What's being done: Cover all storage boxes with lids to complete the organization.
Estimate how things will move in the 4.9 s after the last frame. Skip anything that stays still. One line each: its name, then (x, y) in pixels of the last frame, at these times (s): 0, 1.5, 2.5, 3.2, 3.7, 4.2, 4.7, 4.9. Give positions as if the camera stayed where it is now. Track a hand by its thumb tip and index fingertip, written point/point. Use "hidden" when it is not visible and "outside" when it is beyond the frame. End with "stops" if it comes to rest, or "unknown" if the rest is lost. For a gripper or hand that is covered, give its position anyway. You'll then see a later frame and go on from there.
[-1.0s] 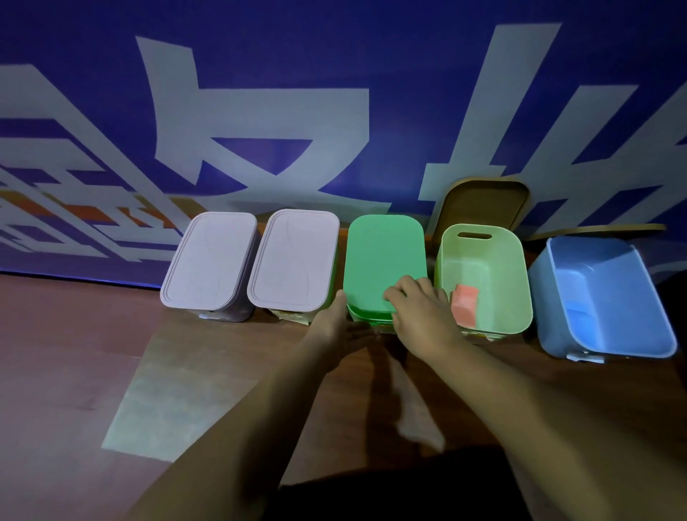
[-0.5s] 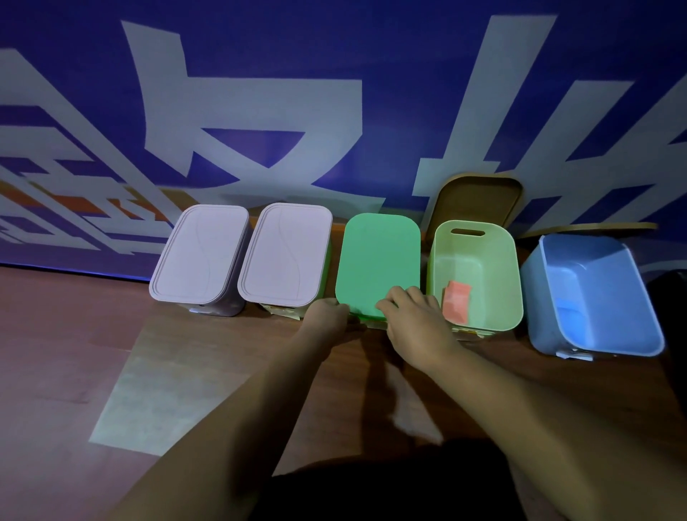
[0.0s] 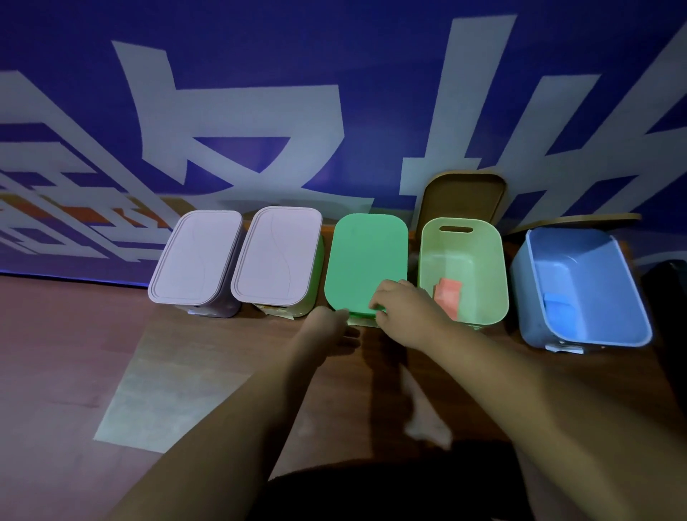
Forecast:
brown plastic lid: (459, 208) (452, 227) (469, 265) (467, 264) (466, 266) stops
left hand: (346, 315)/(349, 328) (431, 320)/(431, 327) (440, 299)/(430, 291) (449, 300)/(435, 290) (449, 303)/(429, 288) (433, 304)/(425, 298) (435, 306)/(423, 267) (438, 303)/(427, 281)
right hand: (380, 309)/(370, 303) (487, 243)/(482, 239) (489, 318)/(478, 315) (490, 300)/(502, 276) (489, 305)/(499, 284) (482, 309)/(488, 289) (480, 313)/(486, 290) (485, 314)/(488, 291)

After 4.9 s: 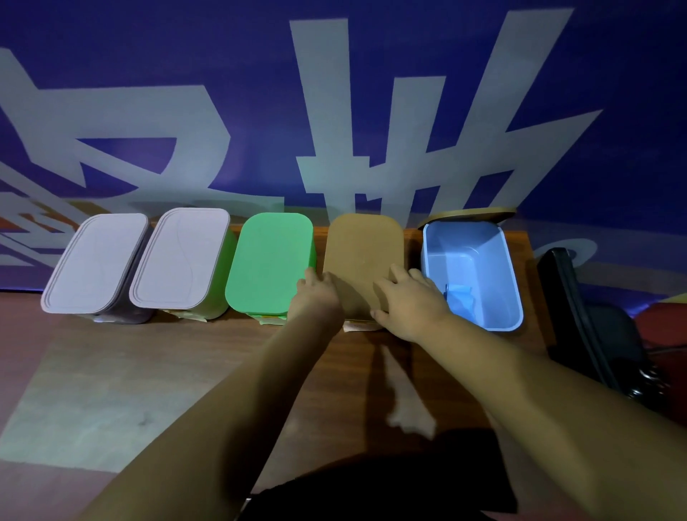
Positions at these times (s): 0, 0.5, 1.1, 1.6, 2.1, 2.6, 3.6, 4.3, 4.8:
brown plastic lid: (467, 216) (467, 216) (460, 215) (470, 215) (486, 227) (477, 262) (471, 279) stops
left hand: (331, 299)/(325, 277) (352, 304)/(345, 256) (444, 241)/(443, 225) (460, 230)/(447, 205) (465, 274)/(456, 240) (461, 331)/(448, 293) (440, 349)/(441, 316) (438, 359)/(447, 322) (448, 358)/(450, 330)
right hand: (370, 308)/(379, 285) (376, 307)/(380, 282) (490, 226)/(492, 195) (495, 220)/(499, 200) (507, 263)/(511, 235) (503, 313)/(512, 286) (503, 335)/(509, 318) (506, 338)/(511, 320) (504, 337)/(506, 326)

